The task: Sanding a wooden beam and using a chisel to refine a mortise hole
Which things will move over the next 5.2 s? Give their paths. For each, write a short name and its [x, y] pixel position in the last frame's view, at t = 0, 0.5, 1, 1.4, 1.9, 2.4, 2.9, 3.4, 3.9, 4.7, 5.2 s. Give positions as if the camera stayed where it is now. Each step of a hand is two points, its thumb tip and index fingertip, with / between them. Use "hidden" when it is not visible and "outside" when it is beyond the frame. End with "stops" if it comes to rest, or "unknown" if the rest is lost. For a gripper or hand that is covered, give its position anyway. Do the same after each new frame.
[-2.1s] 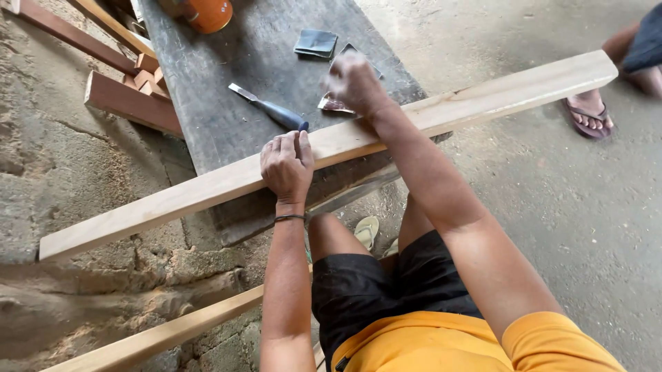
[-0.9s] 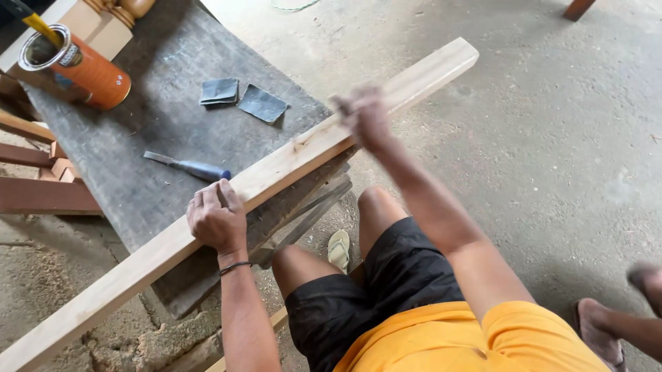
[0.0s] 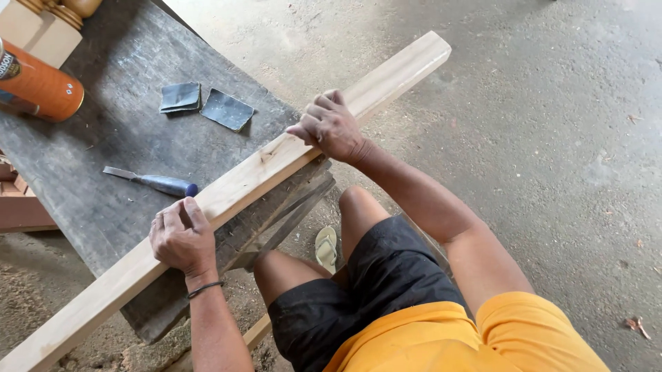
long pale wooden beam with mortises: [230, 193] [230, 192] [228, 193] [229, 195] [227, 195] [227, 196] [225, 197] [222, 197] [219, 206] [227, 203] [231, 196]
left hand: [185, 199]/[184, 202] [186, 196]/[186, 199] [185, 197]/[183, 200] [184, 201]/[181, 203] [182, 200]/[180, 202] [180, 203]/[177, 203] [181, 200]/[172, 199] [178, 200]/[169, 198] [181, 208]/[165, 203] [184, 206]/[170, 200] [184, 202]/[172, 196]
right hand: [295, 125]/[302, 130] [354, 77]/[365, 86] [441, 6]/[461, 16] [412, 15]/[407, 34] [409, 13]/[406, 51] [399, 26]/[402, 51] [315, 106]/[327, 116] [371, 63]/[373, 70] [394, 52]/[386, 51] [360, 86]/[374, 60] [397, 48]/[383, 54]

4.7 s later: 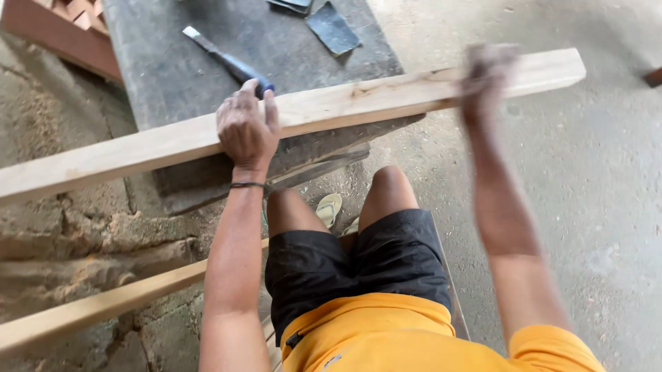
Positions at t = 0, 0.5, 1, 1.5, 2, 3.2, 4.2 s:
long pale wooden beam with mortises: [307, 111] [309, 107] [301, 109] [293, 113] [264, 120] [243, 119] [275, 113]
pinkish-white folded sandpaper: hidden hidden hidden hidden hidden [221, 100] [428, 61]
left hand: [269, 92]/[257, 80] [268, 88]/[258, 77] [260, 90]/[252, 78] [249, 95]/[245, 81] [195, 113]/[190, 101] [130, 177]/[75, 185] [180, 144]/[145, 125]
right hand: [479, 61]/[502, 43] [536, 40]/[516, 39] [403, 80]/[399, 81] [394, 83]/[381, 73] [289, 101]/[276, 93] [233, 118]/[215, 108] [437, 81]/[422, 62]

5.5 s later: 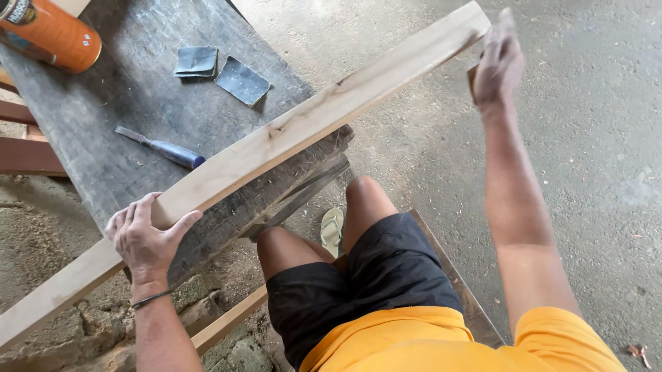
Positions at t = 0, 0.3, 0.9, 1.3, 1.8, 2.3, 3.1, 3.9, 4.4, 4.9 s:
long pale wooden beam with mortises: [228, 172] [220, 189] [209, 206] [205, 209] [204, 213] [207, 210] [205, 208] [208, 208] stops
pinkish-white folded sandpaper: [474, 82] [471, 87] [487, 95] [411, 107] [325, 119] [320, 140] [287, 152] [415, 63] [425, 64] [355, 109]
left hand: [198, 213]/[157, 196] [204, 226]/[150, 215] [204, 232]/[162, 218] [201, 231]/[158, 222] [198, 236]/[155, 227] [202, 238]/[157, 224] [197, 233]/[156, 223] [202, 232]/[159, 222] stops
right hand: [494, 29]/[506, 10] [481, 36]/[469, 34] [493, 53]/[490, 53] [307, 95]/[310, 84] [312, 94]/[340, 106] [327, 152]/[313, 145] [328, 163]/[284, 151] [426, 68]/[412, 67] [441, 65]/[424, 61] [401, 110]/[362, 108]

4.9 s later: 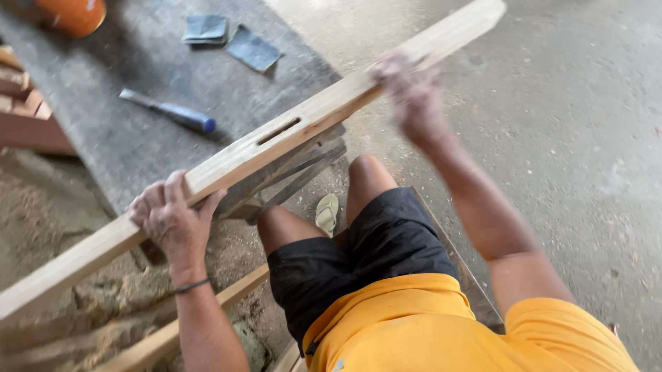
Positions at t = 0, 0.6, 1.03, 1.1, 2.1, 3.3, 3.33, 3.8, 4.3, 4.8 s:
long pale wooden beam with mortises: [230, 164] [218, 170] [227, 164] [228, 164] [229, 167] [258, 163] [260, 162] [243, 166] [232, 173] [246, 167]
pinkish-white folded sandpaper: [381, 70] [296, 118] hidden hidden hidden hidden hidden hidden [217, 98] [217, 98]
dark blue-gray sandpaper sheet: [253, 49] [253, 49] [253, 49] [253, 49] [253, 49] [253, 49] [253, 49] [253, 49] [240, 44] [293, 110]
left hand: [225, 193]/[184, 176] [218, 194]/[172, 183] [219, 190]/[179, 175] [219, 190]/[179, 176] [213, 200]/[183, 180] [233, 198]/[193, 181] [233, 197]/[194, 180] [229, 197]/[194, 175] [222, 197]/[192, 179] [234, 198]/[201, 179]
right hand: [425, 71]/[387, 71] [307, 129]/[286, 125] [421, 62]/[384, 60] [365, 104]/[336, 91] outside [447, 34]/[441, 19] [445, 31]/[440, 17] [287, 88]/[268, 70] [261, 42]/[265, 48] [311, 116]/[318, 116]

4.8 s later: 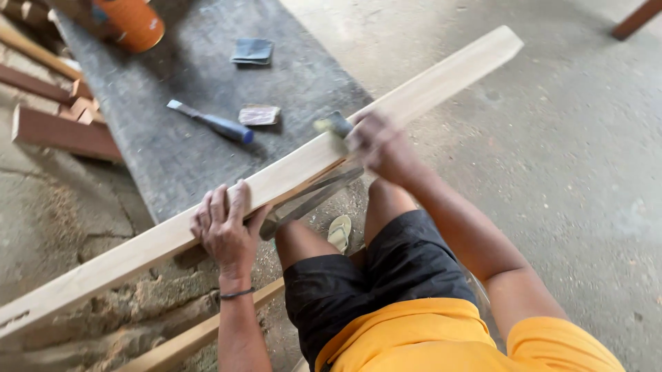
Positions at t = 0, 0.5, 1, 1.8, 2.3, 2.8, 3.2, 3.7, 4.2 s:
long pale wooden beam with mortises: [284, 178] [293, 174] [291, 174] [290, 158] [291, 156] [290, 158] [276, 159] [276, 165] [259, 185]
dark blue-gray sandpaper sheet: [336, 126] [335, 141] [407, 83] [374, 91] [474, 24] [421, 46] [422, 47] [247, 173] [247, 174]
left hand: [271, 206]/[243, 186] [274, 205]/[244, 183] [271, 201]/[245, 183] [277, 185]/[248, 167] [277, 182]/[248, 166] [275, 183]/[247, 166] [269, 183]/[241, 167] [254, 200]/[220, 179] [195, 229]/[171, 214]
right hand: [352, 133]/[359, 133] [346, 162]/[331, 145] [411, 106]/[396, 97] [380, 108]/[367, 88] [471, 44]/[475, 27] [440, 46]/[423, 48] [441, 79]/[429, 56] [263, 187]/[250, 165] [265, 194]/[248, 171]

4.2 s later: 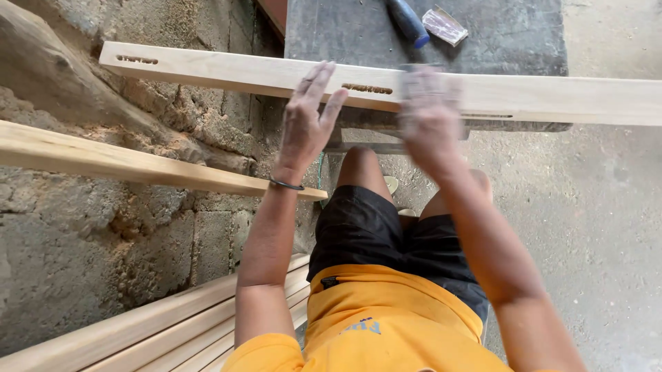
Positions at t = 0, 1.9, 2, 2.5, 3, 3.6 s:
dark blue-gray sandpaper sheet: [416, 75] [130, 38] [199, 52] [166, 44] [173, 40] [168, 46]
left hand: [342, 93]/[328, 64] [154, 49]/[141, 37] [198, 65]/[189, 49] [170, 56]/[164, 47] [193, 48]/[178, 36] [184, 50]/[175, 45]

